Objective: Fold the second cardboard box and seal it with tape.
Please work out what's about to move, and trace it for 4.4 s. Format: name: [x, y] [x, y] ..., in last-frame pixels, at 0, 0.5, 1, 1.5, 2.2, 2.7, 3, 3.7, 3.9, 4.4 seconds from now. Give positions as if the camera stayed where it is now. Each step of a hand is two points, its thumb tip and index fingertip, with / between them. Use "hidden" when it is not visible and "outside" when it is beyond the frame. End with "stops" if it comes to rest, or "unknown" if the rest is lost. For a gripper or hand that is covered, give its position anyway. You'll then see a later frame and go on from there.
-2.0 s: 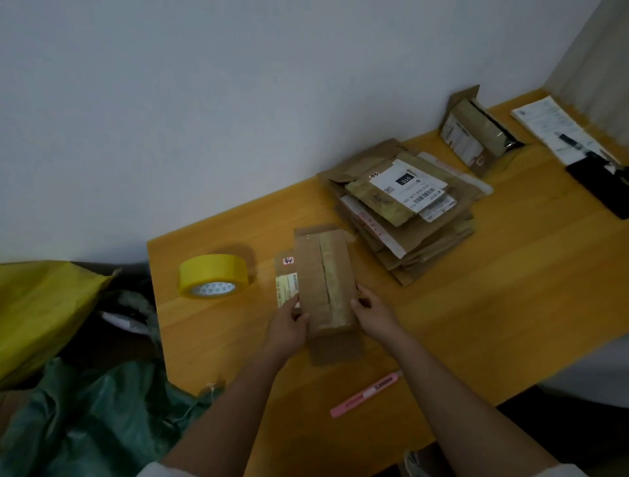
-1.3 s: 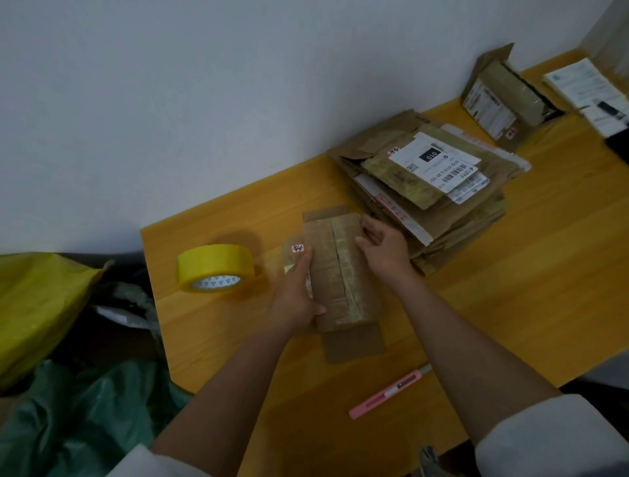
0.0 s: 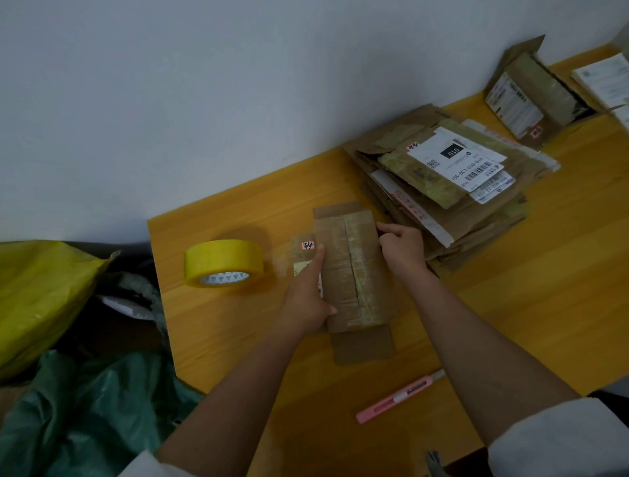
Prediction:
small brown cardboard box: [351, 273] [350, 273] [352, 272] [353, 271] [353, 271] [349, 273] [346, 275] [337, 262] [337, 263] [346, 256]
left hand: [333, 312]/[319, 243] [333, 311]/[317, 245] [332, 310]/[316, 244] [333, 310]/[318, 244] [333, 309]/[317, 244] [332, 311]/[313, 245] [329, 312]/[310, 248] [319, 300]/[320, 286] [309, 296]/[304, 289] [243, 268]/[222, 228]
right hand: [386, 239]/[377, 220] [384, 248]/[377, 228] [373, 222]/[373, 221] [377, 214]/[373, 225] [376, 211]/[369, 219] [358, 228]/[365, 223] [359, 222]/[362, 224] [376, 290]/[376, 277] [382, 285]/[389, 264] [281, 277]/[270, 265]

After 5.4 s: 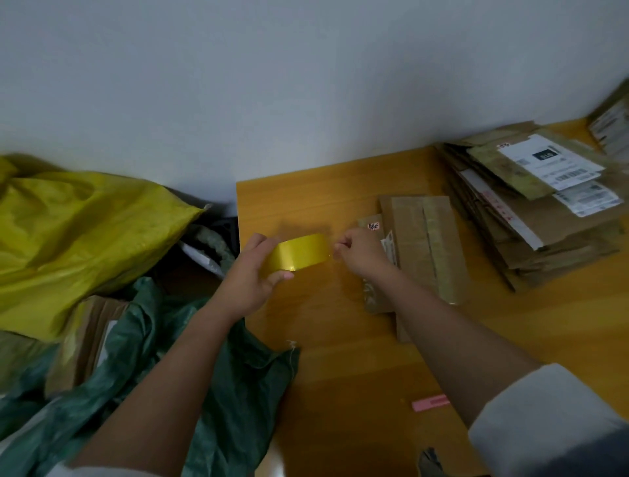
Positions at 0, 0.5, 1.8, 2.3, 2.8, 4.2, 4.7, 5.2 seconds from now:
yellow tape roll: [293, 256] [329, 303] [406, 310] [405, 312] [369, 313] [345, 288] [338, 289] [337, 291]
left hand: [294, 270]/[288, 236] [323, 321]/[327, 276] [437, 332]/[432, 291] [428, 328]/[436, 289] [418, 317]/[427, 282] [389, 285]/[404, 263] [384, 287]/[402, 268] [392, 288]/[406, 265]
right hand: [340, 247]/[341, 256] [372, 310]/[374, 314] [486, 302]/[493, 310] [488, 300]/[492, 311] [484, 291]/[485, 301] [463, 288]/[465, 296] [458, 298]/[460, 300] [459, 287]/[460, 295]

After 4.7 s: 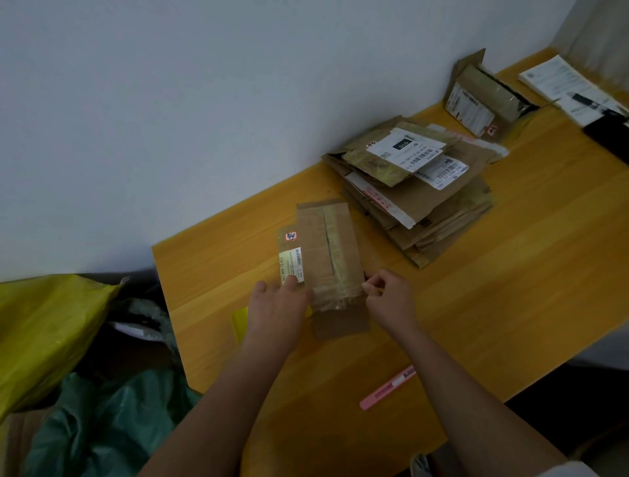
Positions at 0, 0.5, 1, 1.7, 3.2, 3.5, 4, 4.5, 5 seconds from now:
small brown cardboard box: [328, 258] [328, 258] [328, 257] [322, 257] [292, 272] [293, 276] [290, 280] stops
yellow tape roll: [261, 321] [261, 322] [263, 324] [284, 308] [282, 368] [279, 373] stops
pink utility knife: [389, 387] [389, 387] [389, 387] [389, 387] [389, 387] [389, 387] [389, 386] [376, 331] [345, 341]
left hand: [297, 306]/[309, 283] [303, 305]/[312, 278] [305, 305]/[312, 278] [301, 317]/[295, 278] [291, 321]/[291, 327] [290, 323]/[288, 330] stops
right hand: [370, 292]/[370, 293] [368, 282]/[369, 289] [361, 277]/[375, 269] [349, 280]/[358, 290] [309, 308]/[334, 272] [343, 304]/[346, 283] [392, 381]/[389, 381] [357, 325]/[349, 320] [318, 335]/[331, 343]

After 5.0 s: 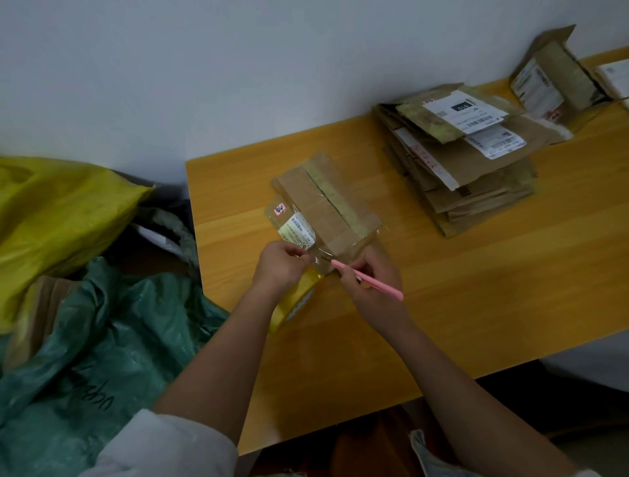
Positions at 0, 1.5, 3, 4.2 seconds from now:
small brown cardboard box: [326, 209] [326, 209] [312, 212] [331, 200]
yellow tape roll: [294, 299] [285, 307] [276, 307] [278, 315]
pink utility knife: [366, 279] [364, 329] [351, 321] [351, 321]
left hand: [309, 256]/[309, 257] [298, 264]/[300, 264] [296, 265]/[299, 270] [298, 317]/[284, 264]
right hand: [342, 267]/[354, 277] [364, 348]/[356, 318] [353, 279]/[321, 244] [313, 289]/[315, 296]

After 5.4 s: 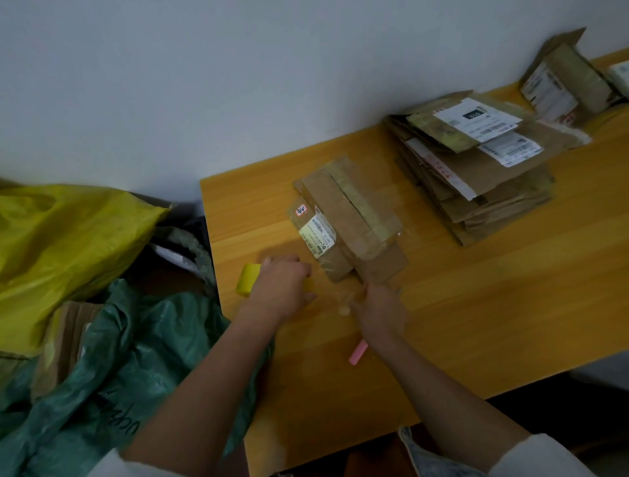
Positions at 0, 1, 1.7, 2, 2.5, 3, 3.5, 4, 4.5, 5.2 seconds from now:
small brown cardboard box: [347, 214] [388, 216] [388, 219] [388, 219] [391, 216] [390, 220] [390, 220] [391, 219] [390, 215] [385, 214]
yellow tape roll: [263, 281] [302, 292] stops
left hand: [317, 287]/[311, 267] [385, 260]/[369, 225] [373, 266]/[359, 257] [370, 263]/[369, 260] [382, 266]/[370, 246] [376, 268]/[369, 250] [363, 268]/[369, 249] [356, 261]/[365, 248] [367, 251]/[363, 251] [369, 240]/[362, 249]
right hand: [352, 293]/[366, 288] [395, 247]/[418, 235] [409, 243]/[416, 235] [409, 243]/[418, 235] [401, 261]/[419, 227] [408, 263]/[413, 236] [425, 262]/[420, 253] [426, 256]/[424, 249] [412, 246]/[407, 256] [405, 236]/[418, 262]

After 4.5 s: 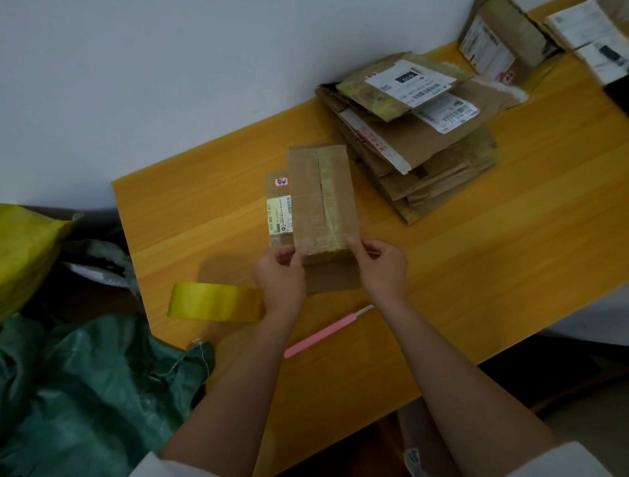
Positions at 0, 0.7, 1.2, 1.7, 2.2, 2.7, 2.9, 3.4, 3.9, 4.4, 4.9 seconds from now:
small brown cardboard box: [322, 204] [318, 202] [318, 199] [278, 115] outside [576, 89] [605, 46] [527, 25] [597, 77] outside outside
left hand: [302, 246]/[299, 246] [304, 234]/[300, 243] [308, 248]/[300, 238] [176, 121]/[263, 174] outside/[367, 50] outside/[458, 83] outside/[498, 33] [526, 46]/[428, 7] [551, 95]/[551, 45] outside outside
right hand: [350, 235]/[347, 246] [343, 224]/[359, 251] [333, 234]/[353, 254] [355, 193]/[357, 139] outside outside outside [611, 87]/[559, 68] outside/[605, 128] outside outside

